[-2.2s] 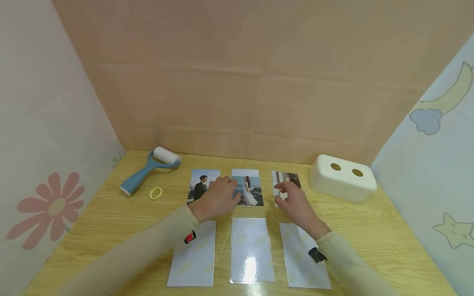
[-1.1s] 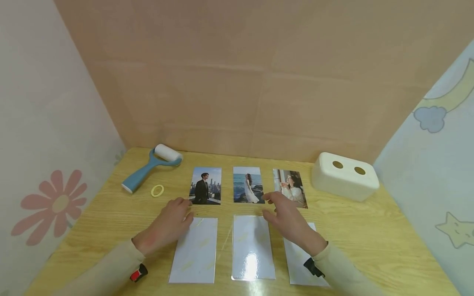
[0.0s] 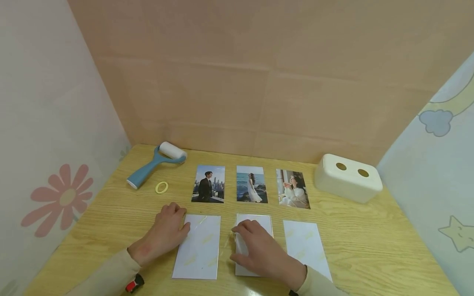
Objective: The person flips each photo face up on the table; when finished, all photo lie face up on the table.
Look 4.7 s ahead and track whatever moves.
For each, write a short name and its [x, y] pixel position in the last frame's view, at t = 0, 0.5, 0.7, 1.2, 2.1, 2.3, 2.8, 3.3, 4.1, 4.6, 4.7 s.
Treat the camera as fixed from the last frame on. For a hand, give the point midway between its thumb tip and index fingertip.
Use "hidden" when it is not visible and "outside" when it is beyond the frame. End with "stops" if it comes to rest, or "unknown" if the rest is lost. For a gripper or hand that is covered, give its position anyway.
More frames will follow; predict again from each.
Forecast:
photo of man holding a vinyl record: [199, 246] [199, 246] [199, 246] [199, 246] [199, 246] [201, 245] [212, 247] [219, 238] [218, 230] [211, 229] [210, 230]
left hand: [188, 221] [188, 222] [188, 222] [189, 222] [190, 210] [193, 211] [203, 212] [205, 214] [203, 223] [197, 224] [196, 224]
right hand: [235, 247] [221, 264] [219, 265] [219, 265] [218, 260] [215, 256] [213, 240] [225, 235] [233, 220] stops

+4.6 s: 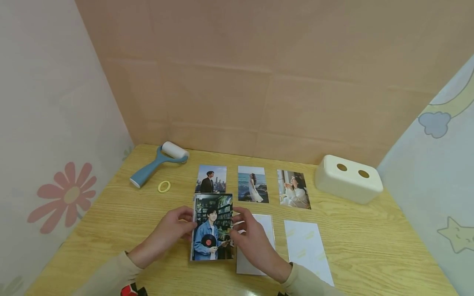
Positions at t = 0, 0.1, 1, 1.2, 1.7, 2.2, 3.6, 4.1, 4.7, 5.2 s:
photo of man holding a vinyl record: [213, 228] [212, 228] [205, 234] [203, 234] [202, 235] stops
left hand: [199, 223] [198, 223] [190, 223] [190, 224] [190, 229] [188, 231] [229, 215] [237, 218] [242, 219] [239, 228]
right hand: [234, 221] [234, 221] [229, 229] [227, 230] [224, 233] [224, 235] [233, 241] [245, 246] [259, 251] [271, 257]

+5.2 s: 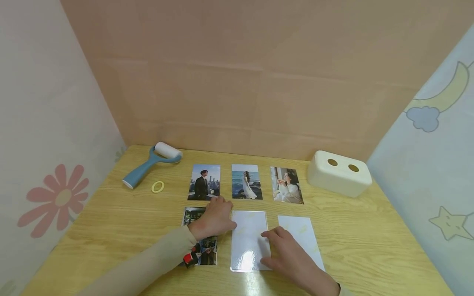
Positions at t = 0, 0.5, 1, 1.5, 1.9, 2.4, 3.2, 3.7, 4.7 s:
photo of man with umbrella and red phone booth: [250, 240] [250, 240] [250, 240] [250, 239] [251, 241] [257, 240] [260, 236] [260, 229] [258, 229]
left hand: [233, 226] [230, 226] [231, 226] [236, 217] [238, 211] [244, 207] [255, 219] [250, 216] [241, 214]
right hand: [265, 253] [270, 257] [271, 257] [271, 257] [271, 257] [266, 237] [269, 225] [277, 220] [278, 220]

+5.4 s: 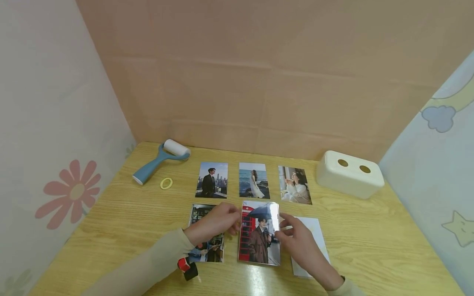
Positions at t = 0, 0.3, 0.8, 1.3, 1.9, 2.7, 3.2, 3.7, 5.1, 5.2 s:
left hand: [245, 220] [242, 224] [240, 226] [239, 225] [249, 218] [268, 221] [274, 222] [282, 224] [288, 233] [288, 232]
right hand: [282, 226] [281, 226] [280, 228] [281, 228] [287, 227] [300, 236] [318, 246] [331, 257] [330, 265] [329, 265]

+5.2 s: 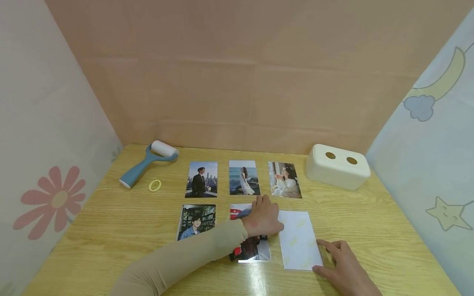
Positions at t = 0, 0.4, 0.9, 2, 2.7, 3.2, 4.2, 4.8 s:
photo of woman among autumn trees: [299, 239] [300, 240] [304, 247] [304, 236] [310, 229] [311, 227] [301, 227] [300, 230]
left hand: [279, 228] [281, 225] [291, 224] [303, 206] [303, 207] [298, 202] [290, 207] [292, 216]
right hand: [320, 257] [320, 257] [316, 254] [309, 237] [333, 221] [342, 217] [326, 223] [321, 224]

